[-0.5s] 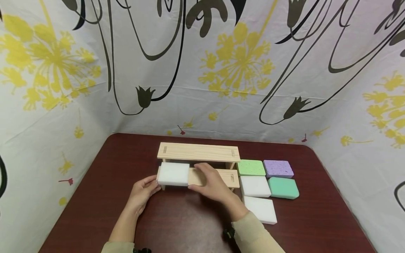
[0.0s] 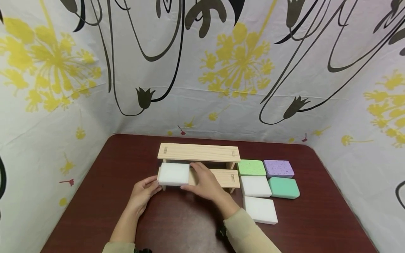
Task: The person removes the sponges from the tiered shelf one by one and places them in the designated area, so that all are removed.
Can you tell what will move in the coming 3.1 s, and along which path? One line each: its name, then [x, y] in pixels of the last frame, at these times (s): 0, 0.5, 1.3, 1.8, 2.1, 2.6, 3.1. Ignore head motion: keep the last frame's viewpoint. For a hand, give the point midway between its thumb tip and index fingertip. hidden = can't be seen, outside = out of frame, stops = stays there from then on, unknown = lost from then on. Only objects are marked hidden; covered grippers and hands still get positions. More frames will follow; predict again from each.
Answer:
white rectangular sponge: [174, 174] [174, 175] [196, 184] [220, 188] [229, 192] [248, 197] [273, 202]
right hand: [189, 175] [187, 174] [209, 183] [232, 188] [241, 192] [260, 197] [284, 203]

